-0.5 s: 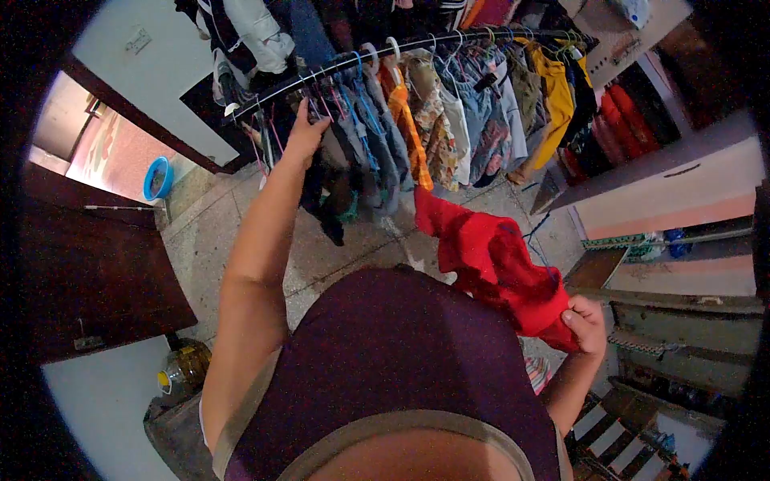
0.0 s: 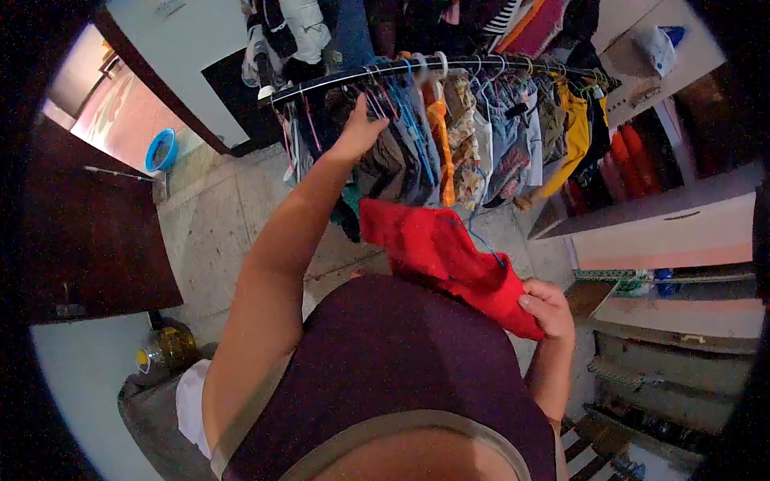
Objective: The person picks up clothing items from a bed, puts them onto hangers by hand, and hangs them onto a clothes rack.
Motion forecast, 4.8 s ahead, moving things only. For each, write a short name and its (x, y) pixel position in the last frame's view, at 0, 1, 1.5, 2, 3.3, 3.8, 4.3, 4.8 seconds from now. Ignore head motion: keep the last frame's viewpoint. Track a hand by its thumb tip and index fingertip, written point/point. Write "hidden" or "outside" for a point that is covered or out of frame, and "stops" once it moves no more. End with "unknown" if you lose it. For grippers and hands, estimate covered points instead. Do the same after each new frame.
red garment on hanger: (443, 253) (349, 161) (340, 150) (350, 150) (351, 145) (381, 128) (378, 127) (357, 157)
dark navy garment on pink hanger: (340, 204) (327, 179) (330, 172) (329, 170) (343, 195) (359, 163) (361, 165) (335, 209)
left hand: (387, 119)/(364, 95) (321, 181)/(314, 155) (317, 175)/(312, 143) (312, 166)/(309, 140) (326, 167)/(331, 156) (293, 176)/(299, 161) (292, 175)/(296, 159) (351, 176)/(351, 137)
right hand: (521, 300)/(515, 300) (371, 160)/(372, 165) (358, 158)/(363, 161) (374, 154)/(376, 154) (346, 171)/(354, 164) (399, 154)/(397, 137) (390, 157)/(395, 154) (361, 179)/(358, 168)

